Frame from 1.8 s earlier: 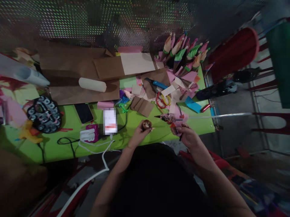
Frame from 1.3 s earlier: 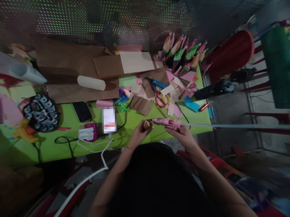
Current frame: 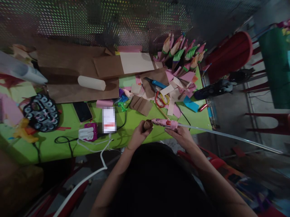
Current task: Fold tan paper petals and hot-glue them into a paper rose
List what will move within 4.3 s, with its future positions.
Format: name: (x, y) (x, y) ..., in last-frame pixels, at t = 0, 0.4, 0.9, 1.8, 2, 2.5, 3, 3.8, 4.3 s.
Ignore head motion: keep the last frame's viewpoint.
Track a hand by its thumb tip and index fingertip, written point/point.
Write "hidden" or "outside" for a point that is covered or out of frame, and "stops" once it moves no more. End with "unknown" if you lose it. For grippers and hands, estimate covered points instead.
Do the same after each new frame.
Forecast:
pink hot glue gun: (166, 123) (167, 123) (168, 123) (169, 123) (169, 124) (169, 124) (172, 122) (184, 115) (183, 115)
brown paper cone: (147, 125) (148, 125) (148, 124) (147, 124) (147, 124) (147, 124) (145, 123) (143, 122) (130, 118)
left hand: (152, 128)/(148, 126) (153, 128)/(150, 125) (153, 127)/(149, 126) (152, 127)/(148, 125) (152, 127)/(149, 126) (151, 127)/(148, 125) (150, 126)/(146, 124) (150, 124)/(146, 123) (139, 119)/(132, 117)
right hand: (165, 129)/(165, 132) (166, 128)/(166, 131) (166, 129)/(164, 129) (166, 129)/(165, 129) (166, 129)/(165, 129) (166, 129)/(166, 129) (168, 128)/(168, 130) (180, 117)/(179, 119) (156, 128)/(155, 126)

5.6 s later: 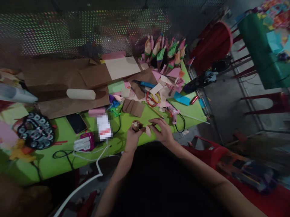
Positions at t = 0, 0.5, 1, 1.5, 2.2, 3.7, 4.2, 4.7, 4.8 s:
brown paper cone: (136, 126) (136, 126) (137, 125) (136, 125) (138, 124) (143, 126) stops
folded tan paper petal: (148, 130) (147, 124) (147, 123) (147, 125) (150, 121) (146, 123) (146, 123) (146, 125) (147, 127)
left hand: (145, 128)/(141, 126) (143, 124)/(141, 125) (144, 123)/(141, 121) (144, 124)/(141, 123) (145, 124)/(141, 122) (147, 125)/(147, 124) (148, 126)/(146, 124) (151, 132)/(145, 125) (145, 131)/(145, 125)
right hand: (152, 126)/(148, 124) (148, 127)/(149, 126) (149, 127)/(149, 123) (148, 127)/(147, 125) (150, 124)/(151, 125) (149, 129)/(144, 125) (150, 128)/(145, 127) (150, 129)/(144, 130) (150, 128)/(145, 130)

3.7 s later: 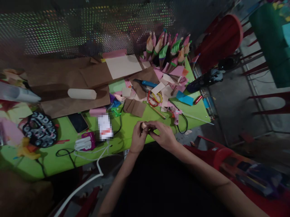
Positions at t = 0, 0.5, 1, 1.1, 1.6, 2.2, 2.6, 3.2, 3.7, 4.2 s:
left hand: (148, 126)/(147, 125) (148, 127)/(146, 125) (151, 134)/(145, 126) (145, 133)/(146, 126) (143, 131)/(147, 127) (146, 129)/(146, 125) stops
right hand: (150, 130)/(144, 127) (151, 129)/(145, 128) (150, 131)/(144, 132) (150, 130)/(145, 131) (151, 131)/(145, 132) (151, 130)/(146, 130) (153, 130)/(150, 125) (152, 130)/(147, 126) (152, 129)/(147, 125) (152, 130)/(146, 127)

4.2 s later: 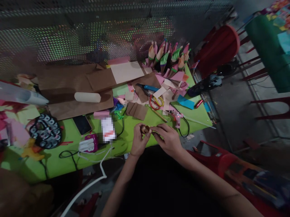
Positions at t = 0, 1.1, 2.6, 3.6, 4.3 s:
left hand: (149, 131)/(145, 127) (152, 137)/(147, 128) (148, 129)/(145, 124) (152, 132)/(148, 125) (153, 134)/(150, 127)
right hand: (155, 132)/(149, 129) (152, 132)/(151, 134) (155, 124)/(157, 126) (153, 127)/(154, 129) (155, 129)/(152, 131)

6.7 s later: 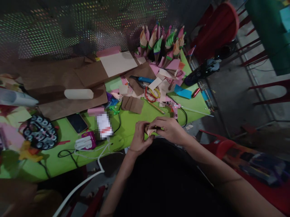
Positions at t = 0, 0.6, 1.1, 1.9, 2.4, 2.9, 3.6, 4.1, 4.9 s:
right hand: (154, 129)/(149, 131) (157, 128)/(150, 130) (153, 129)/(151, 132) (151, 132)/(150, 132) (151, 131)/(150, 131) (153, 124)/(152, 124) (157, 126)/(152, 129) (153, 126)/(152, 127) (154, 127)/(154, 130)

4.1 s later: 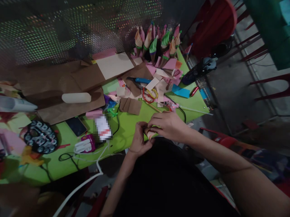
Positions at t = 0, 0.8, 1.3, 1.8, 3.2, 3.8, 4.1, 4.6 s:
brown paper cone: (147, 131) (148, 133) (146, 129) (144, 127) (143, 127) (143, 128) stops
folded tan paper petal: (151, 134) (152, 136) (145, 129) (142, 125) (142, 127) (142, 127) (141, 128) (143, 131)
left hand: (154, 139)/(148, 126) (156, 139)/(150, 126) (147, 132)/(145, 125) (144, 129)/(143, 120) (144, 129)/(146, 122) (145, 133)/(145, 123) (145, 132)/(143, 123) (147, 135)/(143, 124)
right hand: (150, 129)/(149, 129) (151, 129)/(151, 131) (151, 124)/(148, 125) (149, 134)/(146, 135) (151, 126)/(146, 128) (149, 127)/(146, 128) (151, 125)/(149, 125) (146, 130)/(150, 133)

